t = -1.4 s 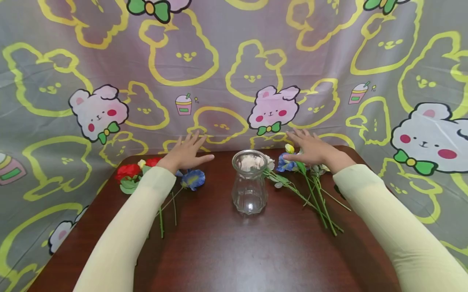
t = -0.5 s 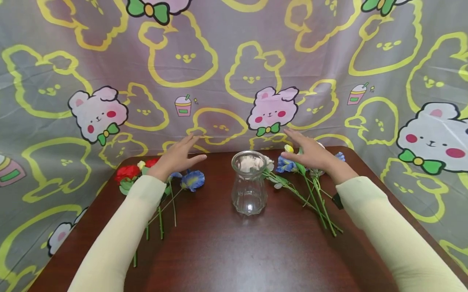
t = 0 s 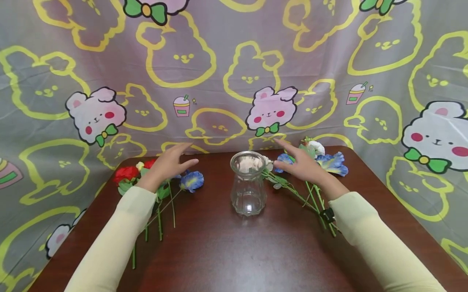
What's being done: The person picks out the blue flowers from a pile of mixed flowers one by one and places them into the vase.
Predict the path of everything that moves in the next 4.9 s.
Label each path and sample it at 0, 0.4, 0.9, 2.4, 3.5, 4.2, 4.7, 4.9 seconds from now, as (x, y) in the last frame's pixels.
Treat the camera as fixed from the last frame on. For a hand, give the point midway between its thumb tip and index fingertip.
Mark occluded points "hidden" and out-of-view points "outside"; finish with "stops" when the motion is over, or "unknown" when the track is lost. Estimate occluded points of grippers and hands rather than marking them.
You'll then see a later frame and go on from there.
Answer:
blue iris flower: (192, 181) (192, 181) (192, 181) (192, 181) (190, 182) (188, 173) (186, 169) (186, 167)
left hand: (195, 152) (192, 161) (189, 173) (171, 199) (164, 206) (168, 200) (168, 195) (168, 193)
right hand: (274, 151) (265, 162) (257, 170) (252, 178) stops

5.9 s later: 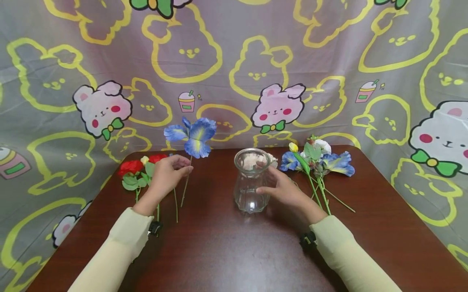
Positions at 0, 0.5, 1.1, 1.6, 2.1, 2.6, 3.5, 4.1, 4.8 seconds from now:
blue iris flower: (196, 136) (208, 120) (239, 113) (257, 116) (262, 117) (267, 110) (289, 78) (259, 112) (237, 136)
left hand: (190, 166) (207, 155) (232, 152) (248, 155) (252, 157) (242, 154) (244, 177) (248, 181) (247, 179)
right hand: (256, 177) (271, 163) (259, 143) (251, 141) (254, 137) (257, 129) (275, 97) (272, 134) (248, 149)

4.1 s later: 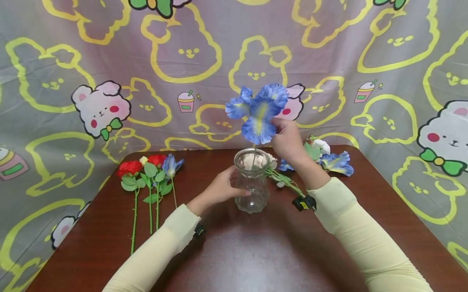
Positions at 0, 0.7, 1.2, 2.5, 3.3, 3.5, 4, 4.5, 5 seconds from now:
blue iris flower: (259, 112) (236, 136) (226, 144) (225, 152) (229, 151) stops
right hand: (271, 134) (247, 149) (237, 158) (237, 162) (240, 162) (241, 159) (254, 142) (264, 153) (255, 173)

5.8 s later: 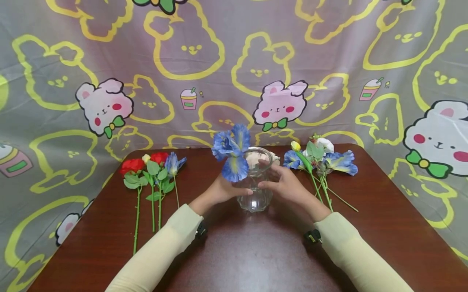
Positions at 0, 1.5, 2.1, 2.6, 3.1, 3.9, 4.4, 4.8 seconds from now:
blue iris flower: (174, 164) (174, 164) (174, 164) (174, 164) (174, 164) (174, 161) (174, 152) (172, 135)
left hand: (248, 175) (225, 174) (185, 193) (178, 203) (178, 205) (176, 203) (177, 196) (180, 185)

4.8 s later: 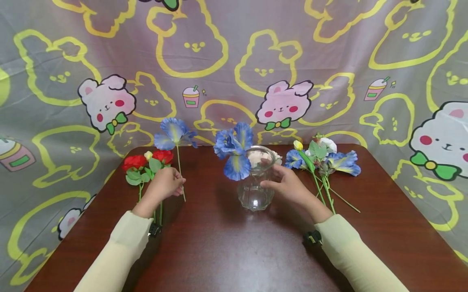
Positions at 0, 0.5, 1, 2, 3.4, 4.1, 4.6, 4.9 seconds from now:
blue iris flower: (174, 133) (174, 111) (188, 88) (279, 101) (295, 86) (341, 40) (296, 75) (273, 95)
left hand: (182, 182) (190, 169) (208, 164) (268, 182) (248, 171) (208, 167) (240, 184) (247, 179)
right hand: (260, 173) (263, 167) (275, 146) (275, 142) (286, 128) (312, 87) (283, 107) (267, 122)

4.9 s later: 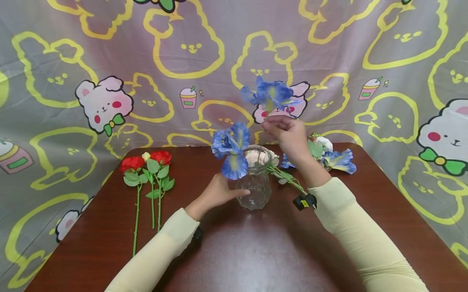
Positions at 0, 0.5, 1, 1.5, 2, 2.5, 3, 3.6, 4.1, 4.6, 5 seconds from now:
blue iris flower: (270, 95) (256, 112) (248, 120) (242, 126) (240, 128) (241, 131) (243, 132) (251, 136) stops
right hand: (264, 121) (255, 136) (250, 147) (245, 153) (251, 155) (248, 154) (258, 155) (272, 143) (288, 150) (296, 172) (306, 180)

